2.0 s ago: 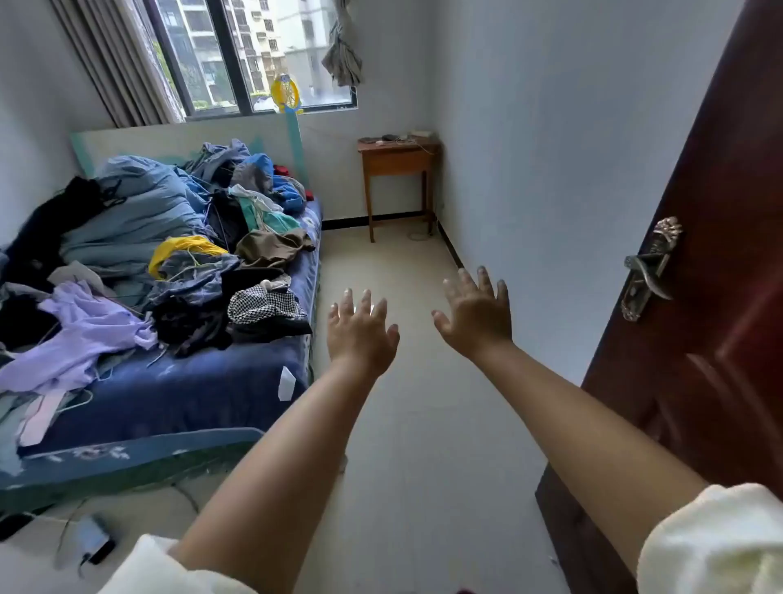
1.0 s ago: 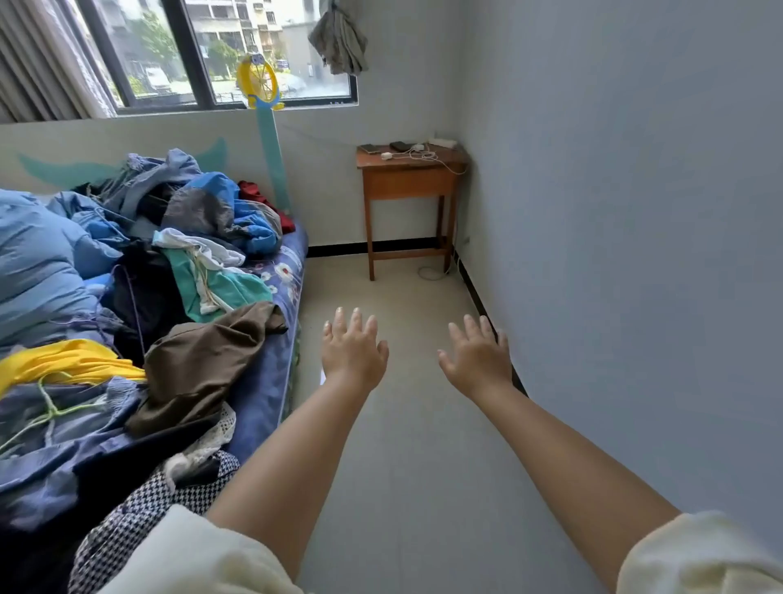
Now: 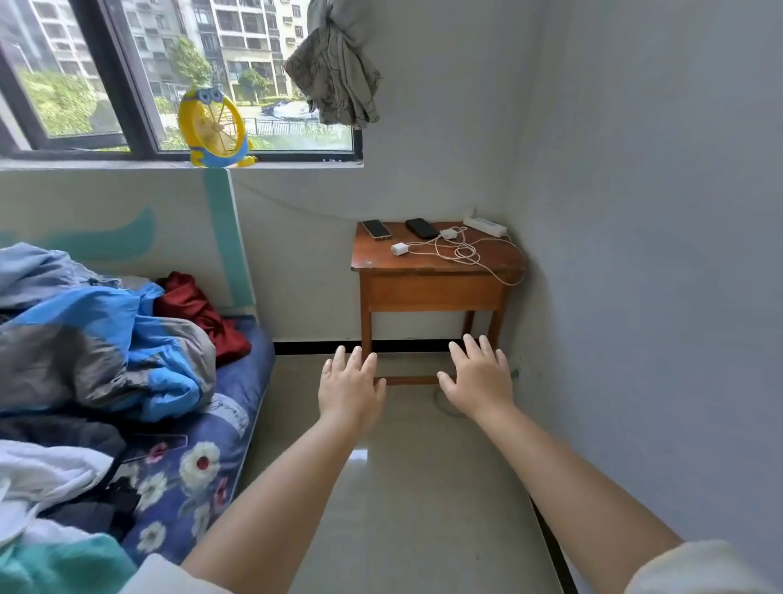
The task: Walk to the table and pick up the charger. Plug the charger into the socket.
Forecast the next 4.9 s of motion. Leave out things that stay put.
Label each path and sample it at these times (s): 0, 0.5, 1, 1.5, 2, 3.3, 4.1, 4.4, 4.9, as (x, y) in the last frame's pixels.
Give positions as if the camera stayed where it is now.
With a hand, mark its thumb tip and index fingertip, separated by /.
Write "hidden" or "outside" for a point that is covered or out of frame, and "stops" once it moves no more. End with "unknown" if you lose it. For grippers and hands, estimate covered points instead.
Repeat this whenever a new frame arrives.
white charger plug: (449, 234) (449, 234) (449, 234) (449, 234) (444, 229) (484, 216) (478, 215) stops
left hand: (382, 373)/(371, 344) (409, 264)/(402, 252) (407, 242)/(402, 236) (424, 246)/(423, 243) (425, 244)/(425, 242) (457, 226)/(453, 221) (459, 234)/(456, 230) stops
right hand: (440, 370)/(452, 340) (450, 268)/(459, 255) (438, 239)/(442, 232) (438, 238)/(441, 240) (440, 224)/(440, 227) (487, 213)/(485, 209) (481, 217)/(473, 211) (487, 226)/(483, 216) (481, 219)/(475, 212)

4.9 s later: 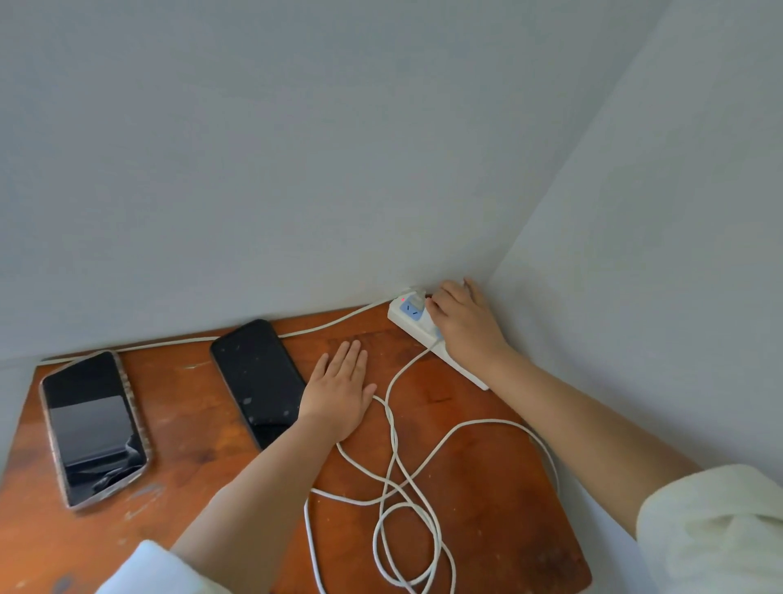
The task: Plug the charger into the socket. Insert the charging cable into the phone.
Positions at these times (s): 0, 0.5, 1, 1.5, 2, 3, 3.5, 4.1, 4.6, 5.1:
black phone: (259, 381) (259, 381) (259, 381) (259, 381) (259, 381) (259, 381) (259, 381) (259, 381) (269, 382) (255, 399)
white charging cable: (395, 447) (395, 449) (395, 447) (395, 446) (396, 444) (376, 476) (379, 476) (340, 441) (360, 475) (337, 418)
left hand: (376, 379)/(364, 341) (377, 380)/(365, 342) (377, 379)/(363, 341) (376, 379)/(363, 341) (375, 377)/(363, 341) (256, 491)/(240, 435) (204, 503)/(198, 444) (263, 454)/(267, 403) (263, 445)/(320, 383) (279, 460)/(307, 360)
right hand: (443, 326)/(427, 292) (445, 332)/(433, 300) (442, 336)/(431, 299) (449, 348)/(436, 308) (451, 340)/(435, 302) (391, 517)/(391, 474) (400, 484)/(410, 491) (335, 459)/(338, 431) (358, 462)/(358, 457) (338, 447)/(331, 432)

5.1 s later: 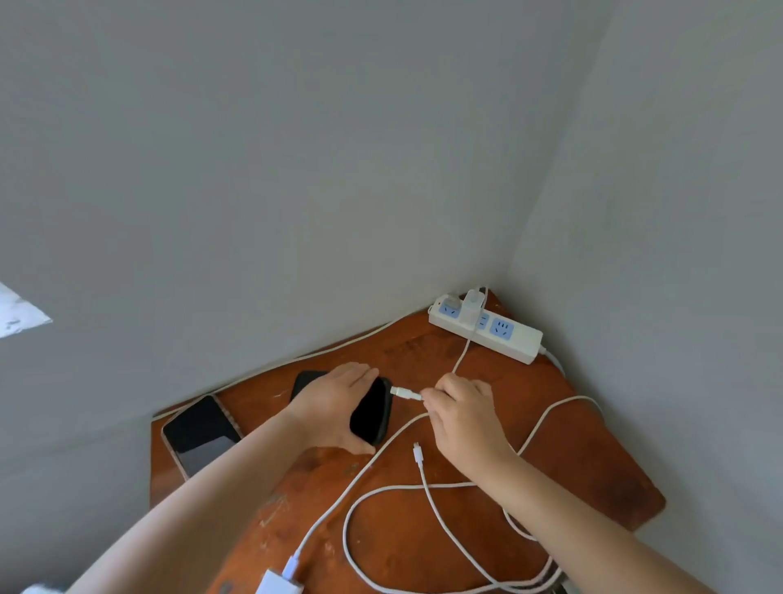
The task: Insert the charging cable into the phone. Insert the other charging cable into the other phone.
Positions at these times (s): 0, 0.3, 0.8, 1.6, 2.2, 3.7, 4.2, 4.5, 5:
black phone: (344, 403) (334, 402) (339, 420) (345, 436) (344, 443) (335, 396) (340, 391) stops
white charger plug: (279, 585) (279, 585) (279, 585) (279, 585) (279, 585) (279, 585) (279, 585) outside (352, 485)
white charging cable: (422, 397) (409, 395) (409, 406) (414, 429) (414, 445) (397, 463) (397, 463) (397, 463) (415, 482)
left hand: (378, 446)/(379, 362) (377, 439)/(351, 352) (382, 457)/(359, 375) (394, 468)/(373, 385) (386, 484)/(376, 401) (345, 436)/(379, 389) (262, 579)/(235, 525) outside/(257, 550) (347, 508)/(341, 451)
right hand: (428, 420)/(421, 407) (413, 410)/(408, 386) (427, 406)/(423, 410) (423, 439)/(420, 435) (425, 448)/(420, 446) (430, 504)/(428, 495) (409, 513)/(397, 492) (390, 471)/(389, 442) (417, 484)/(408, 475)

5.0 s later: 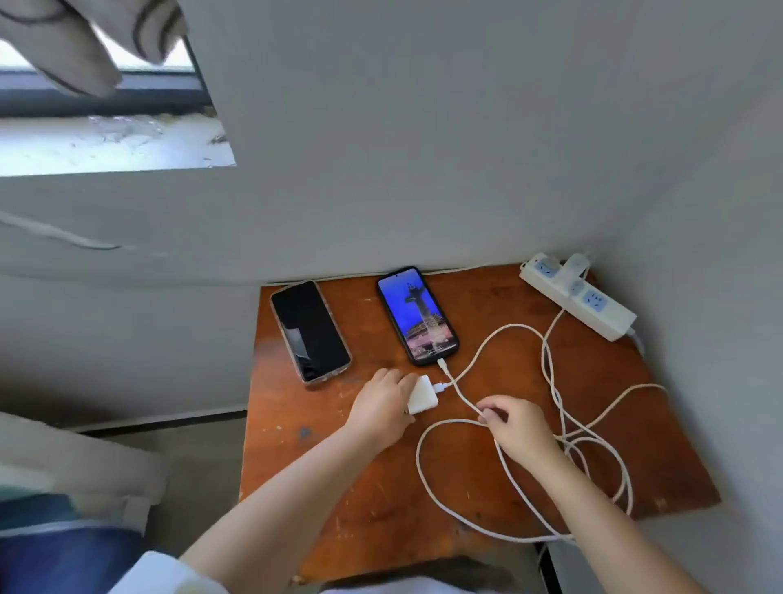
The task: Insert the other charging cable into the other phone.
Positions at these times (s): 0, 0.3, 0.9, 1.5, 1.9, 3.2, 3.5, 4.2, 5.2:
white charger plug: (420, 394) (467, 394) (483, 394) (496, 398) (517, 379) (607, 285) (607, 290) stops
white charging cable: (476, 409) (499, 410) (501, 410) (524, 426) stops
white charging cable: (514, 484) (514, 484) (514, 484) (526, 484) (524, 483) (514, 439) (516, 455) (514, 458) (521, 456)
left hand: (412, 410)/(416, 363) (461, 410)/(463, 354) (471, 407)/(473, 380) (445, 383)/(437, 342) (446, 384)/(439, 345) (529, 350)/(525, 316) stops
right hand: (483, 408)/(474, 400) (508, 406)/(494, 405) (514, 402)/(499, 403) (513, 388)/(488, 359) (522, 381)/(501, 348) (607, 309)/(595, 270) (627, 295)/(603, 267) (616, 319)/(603, 279) (617, 294)/(599, 271)

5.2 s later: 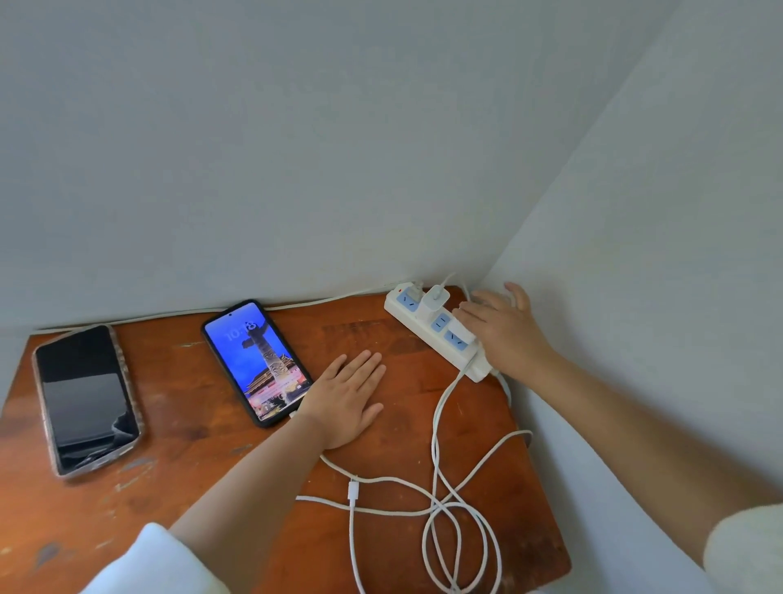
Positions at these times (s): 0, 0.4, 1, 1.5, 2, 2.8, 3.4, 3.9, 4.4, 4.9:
right hand: (479, 334)/(461, 307) (475, 306)/(482, 287) (463, 307)/(460, 300) (463, 310)/(457, 300) (460, 303)/(460, 313) (472, 311)/(470, 315) (473, 320)/(464, 301) (466, 329)/(462, 301) (490, 332)/(492, 313) (454, 344)/(461, 302)

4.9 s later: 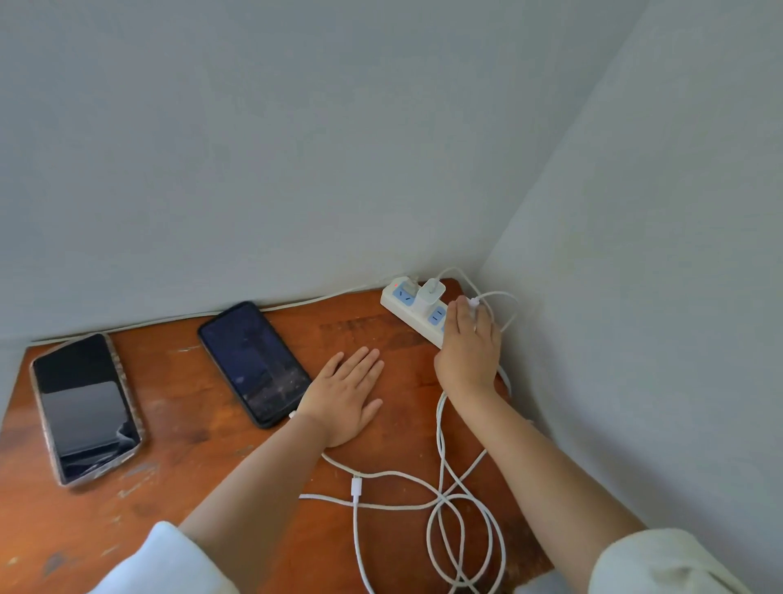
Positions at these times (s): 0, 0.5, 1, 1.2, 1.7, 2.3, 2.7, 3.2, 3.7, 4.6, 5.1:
phone in a clear case: (87, 409) (87, 409) (87, 409) (87, 409) (87, 409) (87, 409) (85, 406) (79, 418) (38, 481) (51, 500) (60, 515)
white charging cable: (357, 547) (357, 547) (357, 547) (357, 547) (357, 547) (294, 526) (217, 480) (188, 473) (118, 471) (137, 494) (162, 515)
left hand: (384, 394)/(385, 352) (385, 392)/(385, 350) (384, 390)/(383, 348) (366, 398)/(366, 353) (269, 544)/(289, 455) (119, 535)/(162, 452) (63, 482)/(156, 402) (68, 465)/(147, 393) (52, 544)/(72, 417) (69, 559)/(86, 434) (84, 568)/(117, 446)
right hand: (451, 337)/(456, 294) (447, 341)/(454, 298) (446, 341)/(450, 296) (483, 361)/(470, 326) (419, 558)/(421, 514) (280, 538)/(292, 494) (177, 479)/(195, 448) (138, 471)/(158, 437) (41, 484)/(58, 461) (67, 499)/(82, 473) (117, 549)/(113, 528)

